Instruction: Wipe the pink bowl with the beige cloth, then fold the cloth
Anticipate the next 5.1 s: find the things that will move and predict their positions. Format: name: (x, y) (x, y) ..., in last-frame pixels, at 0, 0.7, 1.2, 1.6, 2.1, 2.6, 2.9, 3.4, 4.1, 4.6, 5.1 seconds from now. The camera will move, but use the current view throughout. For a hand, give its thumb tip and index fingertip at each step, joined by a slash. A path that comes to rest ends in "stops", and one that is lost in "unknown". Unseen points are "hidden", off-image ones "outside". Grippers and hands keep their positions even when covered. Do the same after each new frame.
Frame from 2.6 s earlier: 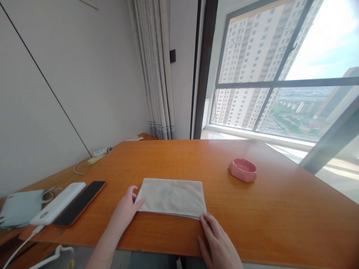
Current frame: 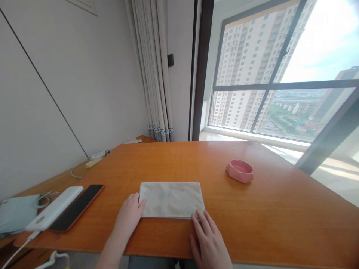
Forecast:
beige cloth: (172, 200) (188, 195) (177, 193) (190, 195) (189, 195) (190, 196) (217, 200) (277, 205) stops
left hand: (143, 199)/(140, 203) (195, 214)/(203, 203) (158, 185)/(163, 178) (191, 213)/(199, 199) (189, 215)/(195, 199) (174, 194)/(176, 185) (180, 196)/(180, 187) (183, 199)/(182, 194) (183, 203)/(182, 190) stops
right hand: (193, 234)/(191, 215) (196, 233)/(191, 215) (195, 235)/(191, 215) (195, 233)/(190, 216) (196, 234)/(191, 218) (177, 218)/(177, 199) (214, 216)/(217, 208) (283, 216)/(284, 214) (217, 213)/(220, 201) (216, 213)/(216, 202) (201, 213)/(197, 201)

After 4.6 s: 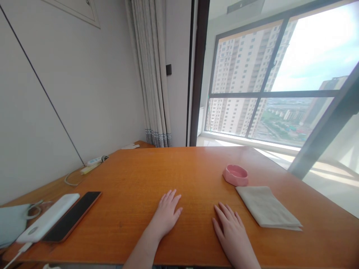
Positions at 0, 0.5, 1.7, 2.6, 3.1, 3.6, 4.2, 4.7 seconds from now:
beige cloth: (267, 207) (267, 207) (267, 207) (267, 207) (260, 203) (262, 209) (197, 211) hidden
pink bowl: (236, 176) (236, 176) (222, 173) (131, 176) (125, 180) (124, 181) (120, 182) (120, 182)
left hand: (181, 208)/(181, 196) (180, 209)/(181, 196) (177, 208)/(180, 197) (135, 186)/(131, 183) (131, 187)/(125, 189) (126, 185)/(123, 178) (179, 211)/(176, 195) unknown
right hand: (214, 218)/(214, 207) (200, 219)/(196, 207) (222, 180)/(227, 177) (219, 201)/(220, 187) (260, 204)/(262, 203) (267, 200)/(271, 208) (200, 200)/(204, 199) (202, 208)/(200, 196)

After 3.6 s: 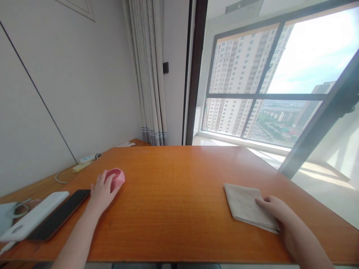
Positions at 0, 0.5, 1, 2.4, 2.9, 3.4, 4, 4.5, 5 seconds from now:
beige cloth: (249, 206) (182, 207) hidden (83, 223) (83, 223) (83, 223) (83, 223) (83, 223) (80, 219)
pink bowl: (116, 179) (110, 180) (110, 180) (110, 180) (133, 183) (154, 185) (176, 187) (175, 189) (174, 189)
left hand: (118, 184)/(115, 177) (170, 209)/(168, 193) unknown
right hand: (256, 198)/(258, 205) (190, 197)/(194, 197) (192, 206)/(191, 194) (175, 187)/(171, 184) (176, 186)/(172, 185) (180, 178)/(177, 177) (181, 179)/(177, 174) (181, 179)/(177, 175) (180, 176)/(177, 175)

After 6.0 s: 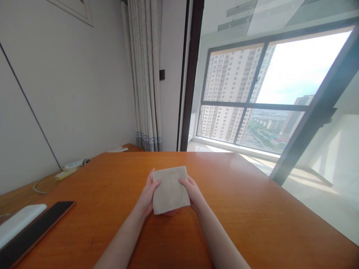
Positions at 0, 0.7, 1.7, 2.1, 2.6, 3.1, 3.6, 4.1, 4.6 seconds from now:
beige cloth: (171, 190) (169, 191) (171, 192) (171, 192) (169, 191) (166, 189) (166, 191) (166, 194) (163, 192)
pink bowl: (171, 213) (168, 202) (166, 189) (168, 185) (166, 185) (163, 181) (163, 184) (162, 187) (163, 181)
left hand: (161, 180)/(159, 171) (164, 191)/(165, 189) (164, 186)/(161, 179) (168, 184)/(163, 180) (165, 183)/(161, 178) (162, 180)/(153, 175) (163, 182)/(159, 176) (162, 183)/(160, 176) (163, 180)/(160, 175)
right hand: (180, 177)/(176, 176) (182, 196)/(174, 193) (169, 205)/(169, 200) (174, 200)/(170, 197) (172, 201)/(167, 194) (168, 197)/(165, 193) (166, 197)/(166, 194) (169, 201)/(166, 196) (168, 196)/(165, 193)

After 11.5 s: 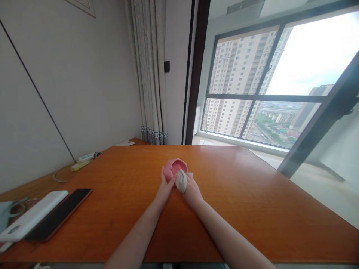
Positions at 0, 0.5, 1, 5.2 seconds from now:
left hand: (174, 174)/(164, 166) (165, 170)/(158, 165) unknown

